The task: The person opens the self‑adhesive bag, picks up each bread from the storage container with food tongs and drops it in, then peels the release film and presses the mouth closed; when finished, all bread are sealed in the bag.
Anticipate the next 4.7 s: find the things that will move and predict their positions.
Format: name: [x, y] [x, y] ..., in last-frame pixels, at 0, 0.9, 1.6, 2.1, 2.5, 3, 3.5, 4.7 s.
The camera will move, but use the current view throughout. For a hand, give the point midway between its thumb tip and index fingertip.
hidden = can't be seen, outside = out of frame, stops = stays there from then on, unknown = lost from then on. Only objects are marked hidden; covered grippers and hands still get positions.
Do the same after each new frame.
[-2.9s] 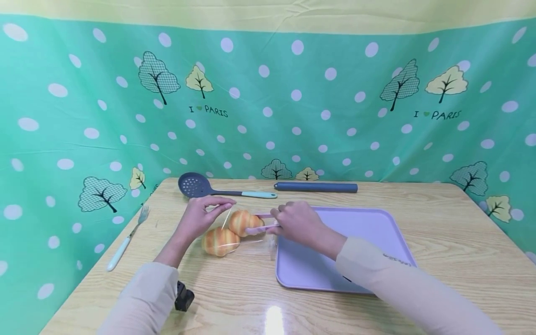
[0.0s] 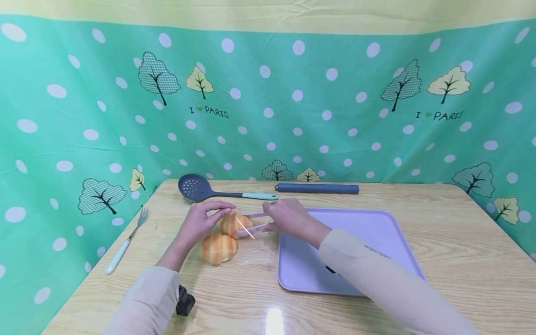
pink-tipped food tongs: [263, 222] [264, 221] [284, 223] [312, 218] [334, 216] [367, 214] [410, 217] [454, 250]
right hand: [262, 224] [260, 224] [277, 224] [300, 217] [320, 215] [354, 213] [398, 214] [452, 248]

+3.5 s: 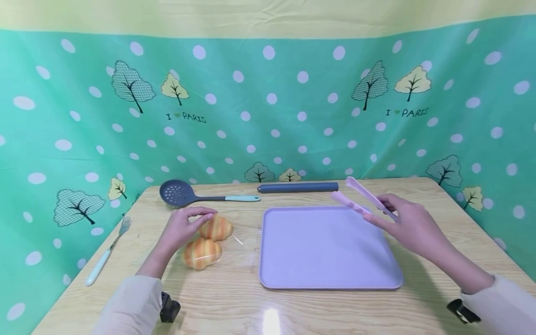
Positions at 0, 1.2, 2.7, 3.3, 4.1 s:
pink-tipped food tongs: [374, 209] [420, 239] hidden [413, 248] [413, 248]
right hand: [369, 208] [422, 238] unknown

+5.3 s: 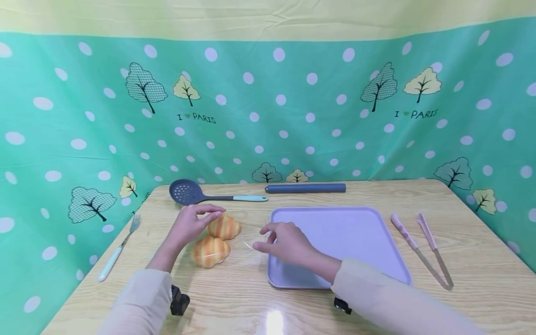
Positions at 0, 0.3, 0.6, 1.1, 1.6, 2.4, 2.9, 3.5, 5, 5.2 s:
left hand: [218, 214] [218, 213] [218, 213] [219, 216] [230, 204] [246, 204] [248, 207] [251, 220] [236, 205] [230, 199]
right hand: [254, 243] [246, 248] [244, 252] [242, 259] [241, 266] [242, 266] [242, 267] [243, 267] [243, 250] [246, 245]

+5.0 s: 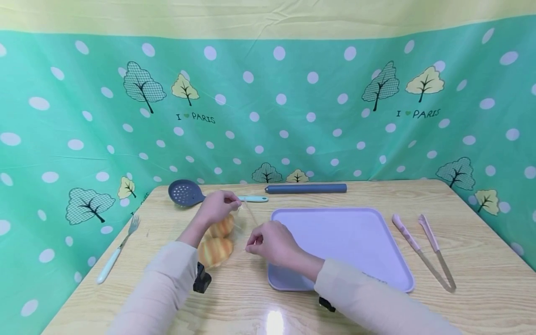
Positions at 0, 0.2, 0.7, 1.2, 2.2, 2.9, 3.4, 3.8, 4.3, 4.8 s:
striped croissant bread: [222, 226] [216, 224] [212, 221] [209, 215] [209, 206] [204, 215] [209, 227] stops
striped croissant bread: [215, 251] [216, 251] [219, 247] [229, 234] [234, 211] [229, 213] [235, 226] stops
clear self-adhesive bag: [228, 237] [225, 235] [224, 228] [225, 216] [224, 198] [219, 201] [225, 214] stops
left hand: [236, 206] [230, 200] [215, 190] [201, 179] [186, 169] [171, 179] [182, 191] [186, 193] stops
right hand: [243, 253] [246, 247] [247, 233] [249, 211] [249, 184] [256, 183] [255, 195] [252, 199] [252, 199] [233, 190]

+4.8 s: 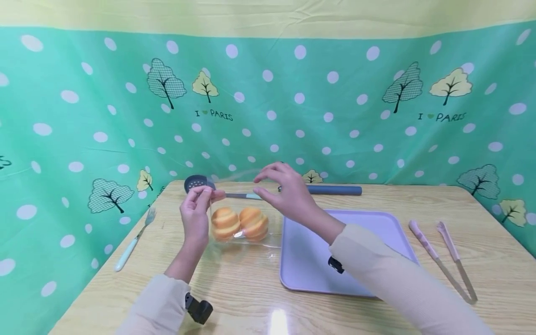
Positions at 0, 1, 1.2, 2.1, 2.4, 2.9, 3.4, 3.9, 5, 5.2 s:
thin translucent release film strip: hidden hidden hidden hidden hidden hidden hidden [229, 176] [250, 173] [256, 171]
left hand: [205, 190] [209, 184] [210, 183] [217, 183] [218, 185] [219, 187] [220, 186] [217, 187] [205, 183] [202, 183]
right hand: [250, 188] [213, 184] [212, 184] [216, 180] [219, 179] [220, 181] [223, 179] [230, 170] [255, 163] [264, 160]

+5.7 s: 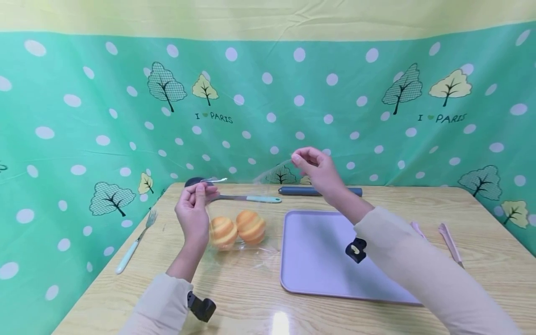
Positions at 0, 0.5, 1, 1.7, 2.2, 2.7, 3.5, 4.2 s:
thin translucent release film strip: [273, 170] [292, 166] [312, 162] [327, 171] [344, 178] [349, 248] [343, 273] [320, 286]
left hand: [198, 184] [194, 184] [190, 184] [189, 184] [188, 184] [195, 182] stops
right hand: [289, 156] [317, 148] [342, 145] [371, 157] [389, 161] [362, 190] [324, 247] [290, 264]

